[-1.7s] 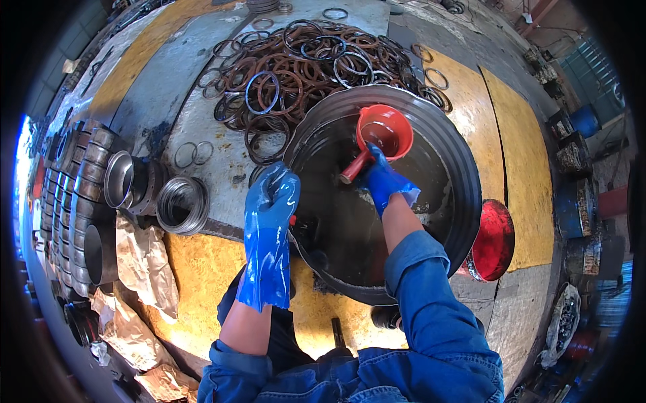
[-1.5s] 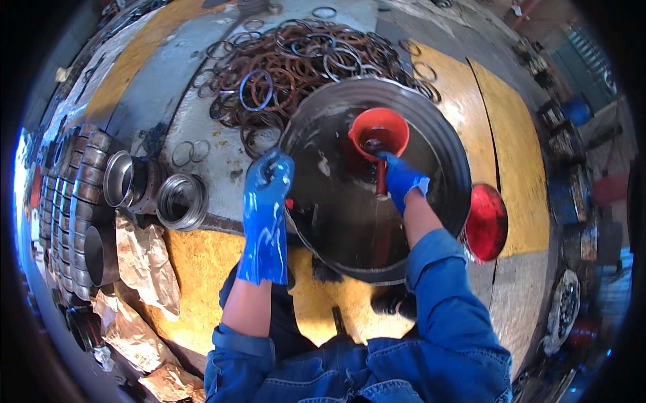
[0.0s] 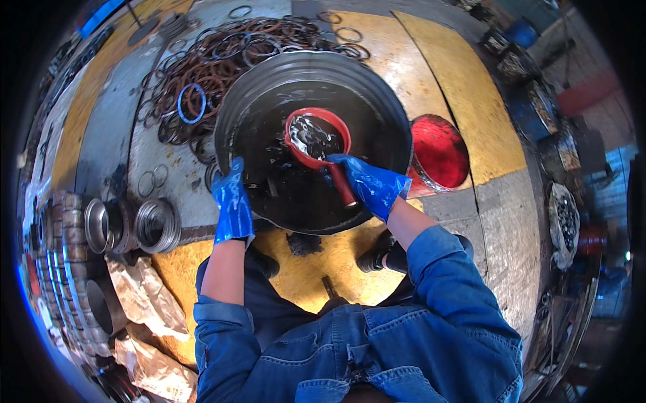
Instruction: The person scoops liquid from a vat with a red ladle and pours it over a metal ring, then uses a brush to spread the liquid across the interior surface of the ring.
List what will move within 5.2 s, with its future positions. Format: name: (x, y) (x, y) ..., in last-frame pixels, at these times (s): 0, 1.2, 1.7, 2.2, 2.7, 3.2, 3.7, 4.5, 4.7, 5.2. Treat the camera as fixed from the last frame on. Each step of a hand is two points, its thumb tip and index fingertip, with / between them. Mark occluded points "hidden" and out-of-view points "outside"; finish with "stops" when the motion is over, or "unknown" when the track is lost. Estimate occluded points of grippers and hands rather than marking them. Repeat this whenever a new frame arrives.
red plastic ladle: (318, 138) (458, 157) (480, 138) (384, 119) (348, 139) (309, 144) (428, 116) (469, 146) (474, 133) (376, 118)
left hand: (237, 157)/(233, 156) (239, 166)/(232, 160) (243, 161)/(228, 160) (240, 164)/(221, 166) (244, 163)/(226, 164) (241, 166)/(231, 162) (240, 165)/(233, 158) (239, 166)/(230, 159) (245, 162)/(231, 156) (242, 165)/(232, 162)
right hand: (329, 154)/(323, 163) (456, 165)/(453, 167) (478, 161)/(492, 156) (385, 142)/(402, 134) (344, 163)/(348, 164) (322, 161)/(315, 165) (436, 133)/(424, 137) (463, 165)/(476, 164) (475, 156)/(494, 150) (377, 142)/(393, 135)

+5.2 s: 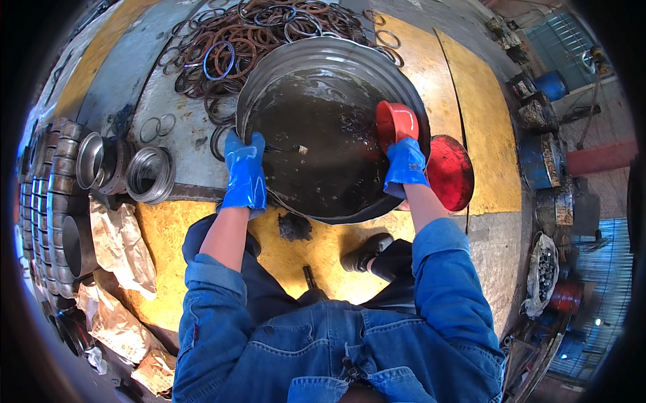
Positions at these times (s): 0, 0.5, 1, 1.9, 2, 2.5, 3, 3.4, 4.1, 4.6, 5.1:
red plastic ladle: (397, 124) (346, 127) (344, 116) (469, 182) (472, 179) (444, 120) (387, 140) (328, 147) (445, 141) (469, 178) (492, 163)
right hand: (392, 147)/(408, 144) (338, 145)/(338, 150) (355, 136)/(343, 139) (460, 191)/(458, 196) (461, 194)/(466, 200) (441, 147)/(441, 152) (376, 163)/(384, 164) (338, 158)/(329, 160) (453, 161)/(442, 158) (464, 191)/(464, 196) (480, 183)/(493, 186)

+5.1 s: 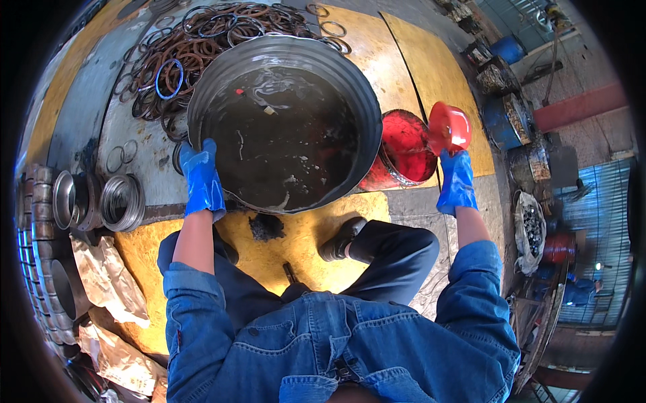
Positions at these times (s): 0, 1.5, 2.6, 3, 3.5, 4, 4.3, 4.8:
red plastic ladle: (449, 128) (299, 114) (435, 141) (354, 98) (325, 103) (263, 118) (328, 96) (423, 139)
right hand: (441, 149)/(456, 150) (324, 135)/(310, 141) (429, 163)/(452, 157) (363, 123)/(369, 126) (308, 127)/(318, 128) (281, 124)/(273, 129) (347, 113)/(332, 120) (426, 144)/(421, 148)

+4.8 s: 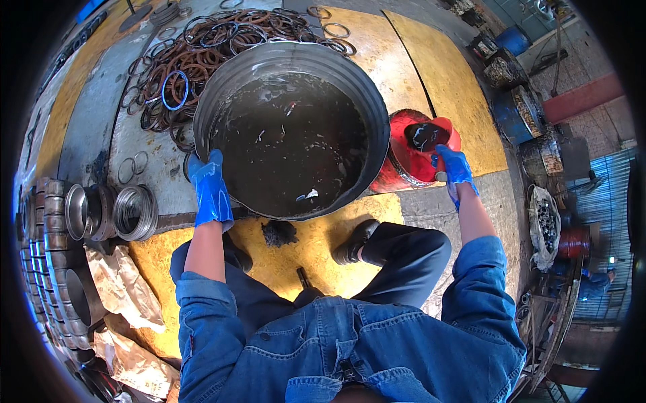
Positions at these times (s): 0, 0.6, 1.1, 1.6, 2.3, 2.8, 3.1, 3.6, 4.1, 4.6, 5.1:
red plastic ladle: (434, 139) (433, 114) (354, 122) (275, 158) (413, 119) (449, 147) (451, 122) (360, 123) (275, 163) (338, 114) (439, 145)
right hand: (437, 144)/(433, 148) (423, 143)/(438, 141) (348, 145)/(359, 145) (299, 161)/(291, 169) (432, 137)/(420, 138) (442, 166)/(455, 164) (443, 146)/(452, 151) (357, 142)/(366, 143) (298, 166)/(289, 172) (364, 138)/(347, 148) (441, 154)/(437, 159)

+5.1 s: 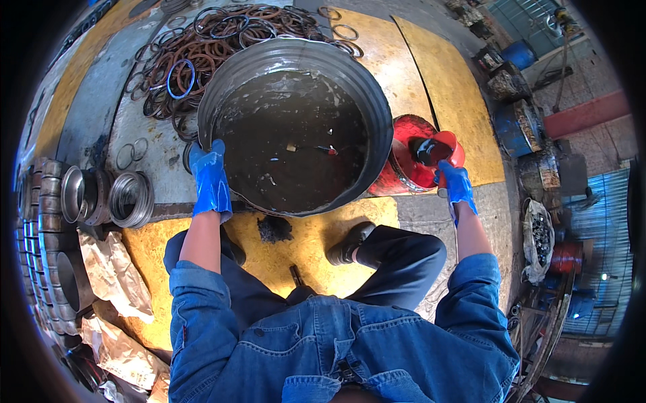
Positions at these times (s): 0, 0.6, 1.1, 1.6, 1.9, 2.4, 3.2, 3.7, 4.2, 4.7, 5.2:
red plastic ladle: (440, 151) (437, 118) (353, 122) (280, 131) (331, 104) (431, 146) (360, 103) (328, 124) (285, 129) (416, 119) (444, 157)
right hand: (442, 160)/(438, 165) (432, 139)/(436, 141) (337, 150)/(345, 149) (301, 136)/(289, 141) (350, 122)/(333, 128) (434, 154)/(431, 158) (367, 126)/(373, 133) (314, 144)/(322, 152) (305, 136)/(292, 140) (435, 136)/(425, 129) (438, 172)/(447, 175)

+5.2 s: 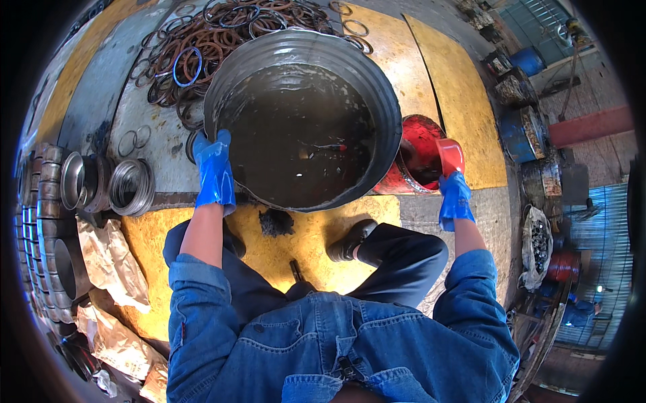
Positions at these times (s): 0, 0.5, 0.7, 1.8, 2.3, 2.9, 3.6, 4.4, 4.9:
red plastic ladle: (449, 159) (377, 95) (371, 106) (333, 106) (443, 150) (453, 119) (323, 141) stops
large round metal basin: (303, 121) (299, 122) (300, 121) (297, 121) (302, 121) (303, 117) (293, 122) (294, 127) (287, 132)
left hand: (225, 130)/(218, 122) (223, 132)/(217, 129) (225, 131)/(218, 126) (221, 133)/(213, 126) (226, 130)/(219, 122) (218, 128)/(212, 124) (220, 191)/(220, 179) (226, 197)/(221, 187) (207, 196)/(203, 189)
right hand: (442, 174)/(452, 178) (389, 119)/(391, 121) (363, 126)/(372, 127) (355, 124)/(337, 131) (450, 160)/(446, 163) (437, 146)/(448, 148) (381, 130)/(400, 130) (378, 157)/(382, 159) (370, 171)/(373, 178)

